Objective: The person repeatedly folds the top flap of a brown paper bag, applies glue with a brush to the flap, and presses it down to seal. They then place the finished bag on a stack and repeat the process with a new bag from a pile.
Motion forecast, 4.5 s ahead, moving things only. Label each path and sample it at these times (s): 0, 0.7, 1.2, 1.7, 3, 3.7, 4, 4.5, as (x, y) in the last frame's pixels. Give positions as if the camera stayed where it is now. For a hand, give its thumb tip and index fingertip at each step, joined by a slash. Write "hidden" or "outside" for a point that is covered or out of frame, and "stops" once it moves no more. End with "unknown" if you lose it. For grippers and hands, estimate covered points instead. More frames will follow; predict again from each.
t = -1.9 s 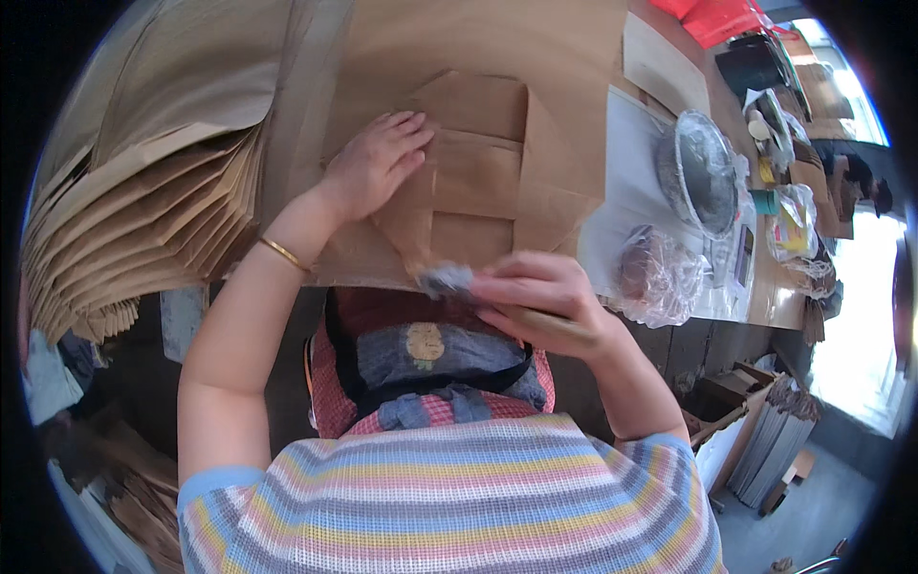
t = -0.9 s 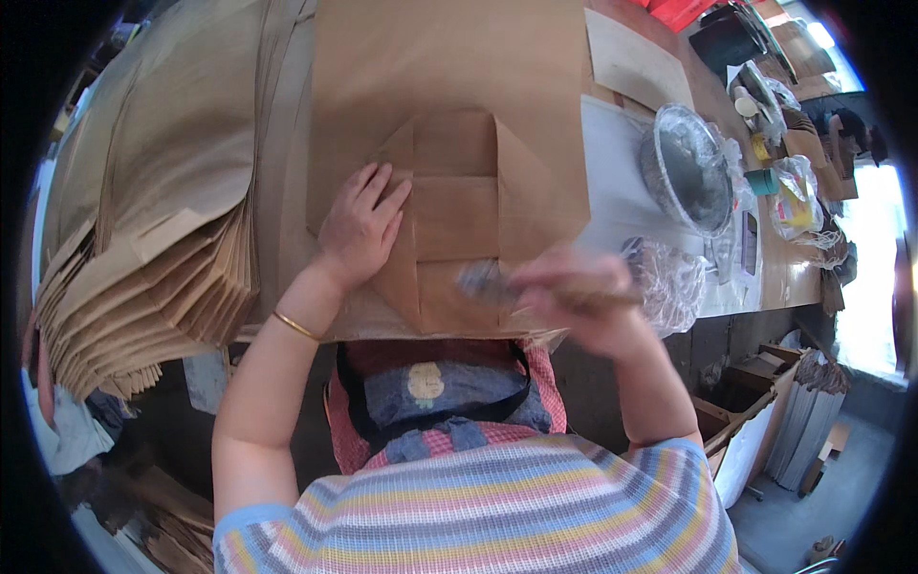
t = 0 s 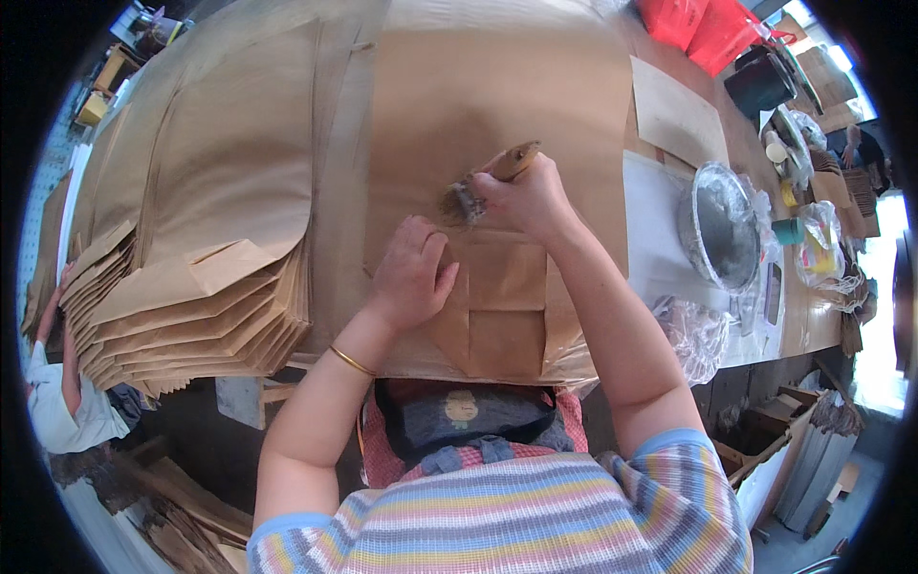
wooden-handled glue brush: (488, 179) (715, 311) (713, 323) stops
brown paper bag: (499, 158) (505, 160) (499, 171) (502, 181) (497, 168) (506, 163) (479, 105) (177, 188)
left hand: (451, 266)/(444, 240) (428, 254)/(432, 230) (422, 243)/(422, 235) (421, 320)/(455, 296) (457, 249)/(426, 250) (463, 300)/(452, 237) (482, 258)/(476, 241) (160, 283)/(172, 250)
right hand: (481, 179)/(487, 180) (694, 342)/(692, 317) (584, 261)/(575, 243) (588, 328)/(560, 292) (543, 254)/(565, 266) (543, 305)/(568, 258) (561, 316)/(561, 291) (501, 342)/(492, 327)

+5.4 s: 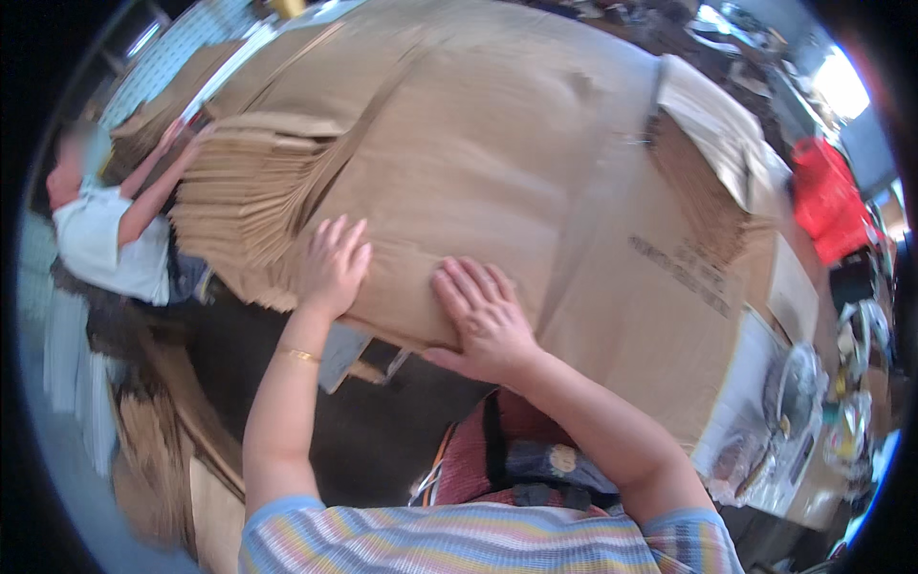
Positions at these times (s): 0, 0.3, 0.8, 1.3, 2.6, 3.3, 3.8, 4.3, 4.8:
brown paper bag: (452, 194) (492, 183) stops
brown paper bag: (713, 126) (713, 126) (713, 126) (727, 137) (699, 292) (694, 300) (698, 304) (716, 308) (698, 301)
bundle of brown paper bags: (703, 155) (703, 155) (703, 155) (709, 151) (674, 301) hidden hidden hidden hidden
left hand: (362, 252)/(354, 225) (331, 270)/(314, 235) (568, 370)/(578, 322) (564, 372)/(571, 322) (599, 324)/(596, 307) (586, 357)/(604, 325) (600, 382)/(622, 312) (645, 330)/(650, 302) (640, 303)/(638, 300)
right hand: (428, 357)/(441, 280) (627, 545)/(606, 519) (726, 261)/(723, 251) (736, 217)/(731, 206) (699, 384)/(706, 374) (684, 400)/(686, 371) (668, 409)/(695, 366) (708, 386)/(718, 366) (627, 384)/(636, 385)

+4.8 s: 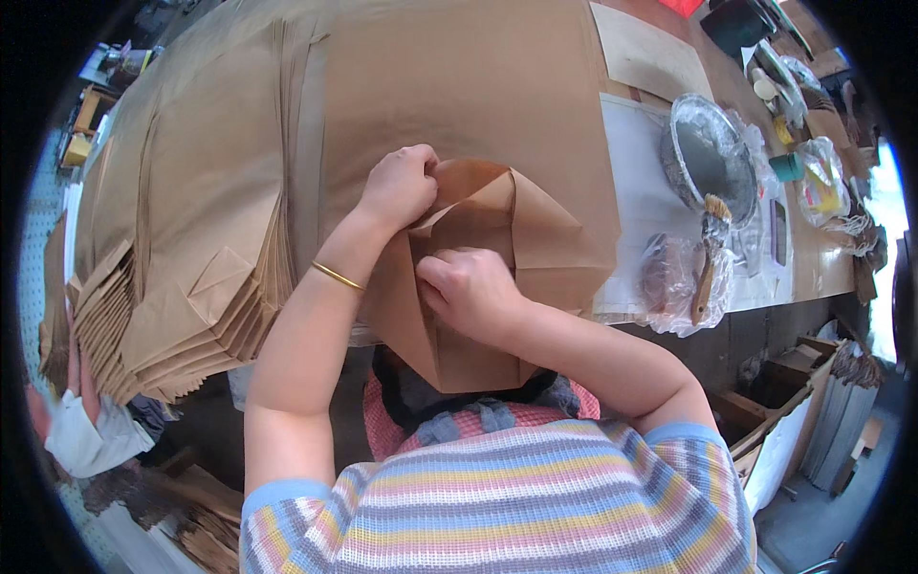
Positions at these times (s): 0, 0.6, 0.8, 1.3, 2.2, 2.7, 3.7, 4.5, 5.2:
wooden-handled glue brush: (709, 258) (709, 258) (709, 258) (709, 258) (714, 254) (729, 174) (480, 215) (535, 248) (556, 238)
brown paper bag: (466, 129) (456, 142) (463, 133) (462, 135) (484, 118) (487, 103) (457, 123) (455, 127) (453, 133)
left hand: (423, 173)/(424, 169) (449, 185)/(439, 175) (449, 303)/(462, 285) (388, 266)/(410, 231) (432, 278)/(417, 240) (404, 316)/(408, 253) (447, 315)/(432, 185) (418, 305)/(406, 268) (424, 236)/(413, 229)
right hand: (424, 276)/(434, 271) (529, 295)/(528, 275) (529, 294)/(521, 260) (581, 270)/(563, 242) (708, 286)/(705, 268) (731, 165)/(723, 168) (458, 212)/(460, 226) (564, 267)/(552, 243) (541, 232)/(539, 239)

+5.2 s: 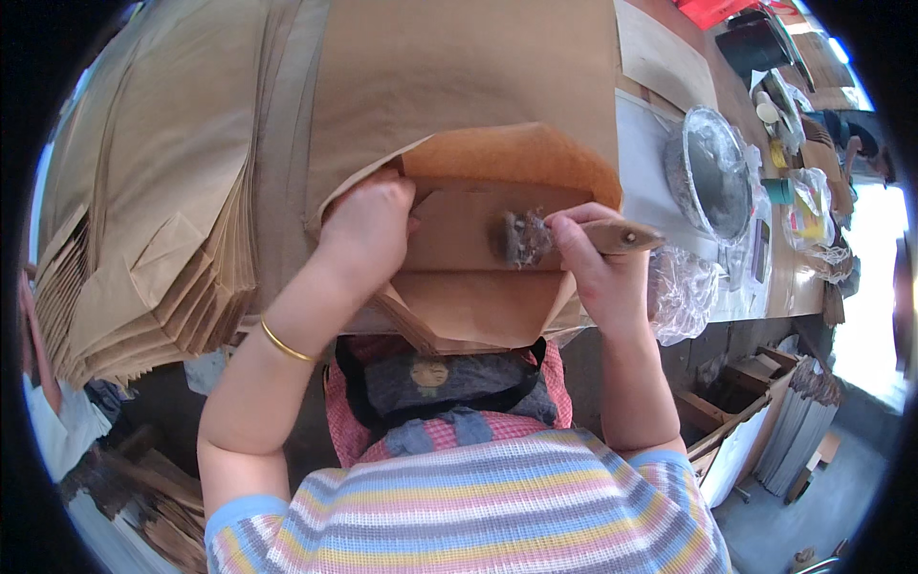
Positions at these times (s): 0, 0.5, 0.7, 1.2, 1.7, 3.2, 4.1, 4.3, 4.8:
wooden-handled glue brush: (571, 237) (607, 257) (618, 232) (536, 146) (520, 155) (487, 391) (586, 152) (575, 117) (464, 117)
brown paper bag: (466, 100) (471, 104) (473, 85) (469, 95) (469, 102) (462, 117) (477, 93) (475, 92) (466, 71)
left hand: (408, 212)/(397, 203) (415, 204)/(402, 194) (415, 200)/(415, 197) (394, 201)/(387, 158) (419, 266)/(415, 202) (413, 200)/(421, 174) (409, 208)/(417, 182) (406, 210)/(415, 182) (411, 211)/(402, 193)
right hand: (545, 225)/(541, 232) (593, 241)/(598, 245) (640, 223)/(625, 216) (590, 161)/(554, 142) (563, 161)/(530, 142) (500, 396)/(484, 380) (572, 144)/(572, 142) (559, 115)/(562, 116) (460, 110)/(466, 111)

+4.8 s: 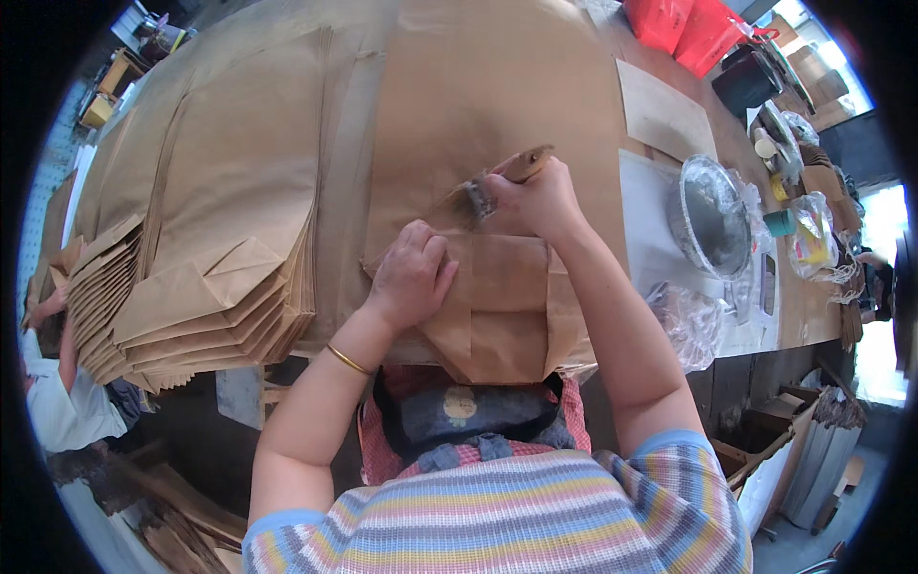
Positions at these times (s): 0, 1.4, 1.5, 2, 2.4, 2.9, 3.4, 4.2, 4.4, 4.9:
wooden-handled glue brush: (495, 184) (705, 297) stops
brown paper bag: (495, 143) (499, 173) (500, 173) (502, 172) (501, 167) (495, 167) (503, 162) (191, 172) (210, 201) (243, 166)
left hand: (450, 264)/(443, 248) (406, 281)/(422, 247) (415, 313)/(443, 277) (414, 341)/(440, 326) (434, 291)/(423, 284) (455, 253)/(422, 248) (462, 319)/(456, 240) (146, 267)/(161, 221) (178, 314)/(186, 284) (370, 302)/(386, 278)
right hand: (491, 178)/(496, 178) (586, 308)/(568, 277) (582, 328)/(555, 292) (559, 360)/(556, 332) (564, 293)/(572, 291) (544, 261)/(564, 270) (512, 327)/(536, 262) (537, 288)/(531, 269) (538, 285)/(530, 269) (580, 258)/(587, 226)

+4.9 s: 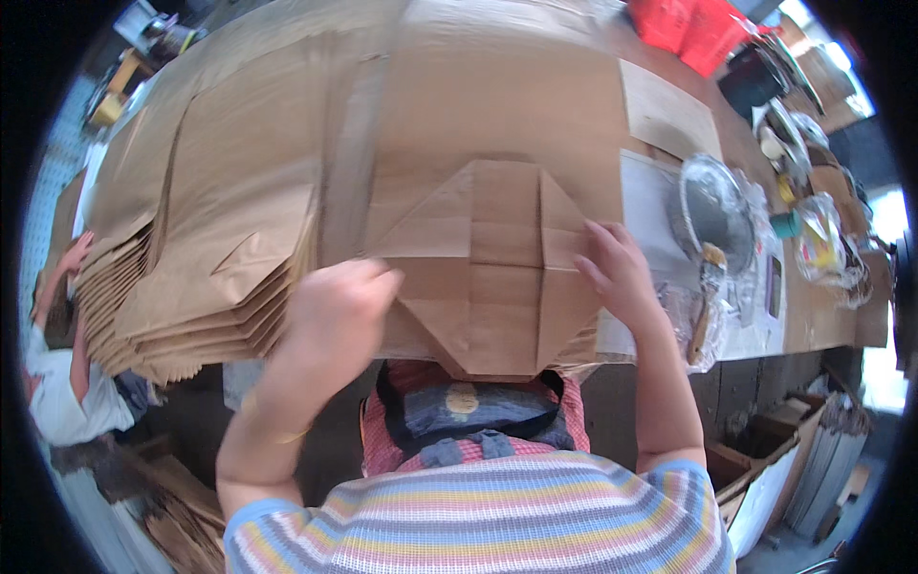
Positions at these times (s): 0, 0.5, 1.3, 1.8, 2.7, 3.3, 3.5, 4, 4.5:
brown paper bag: (495, 165) (503, 180) (509, 187) (511, 171) (501, 172) (511, 180) (503, 166) (509, 165) (515, 153)
left hand: (371, 295)/(387, 273) (442, 235)/(429, 212) (478, 327)/(479, 250) (470, 241)/(454, 204) (471, 217)/(474, 211) (499, 228)/(498, 217) (498, 319)/(496, 306) (427, 290)/(451, 252) (456, 259)/(447, 249)
right hand: (582, 260)/(589, 228) (563, 256)/(577, 228) (491, 331)/(499, 255) (572, 260)/(576, 235) (524, 223)/(527, 222) (559, 332)/(556, 285) (546, 313)/(533, 284) (591, 310)/(580, 281) (570, 276)/(570, 273)

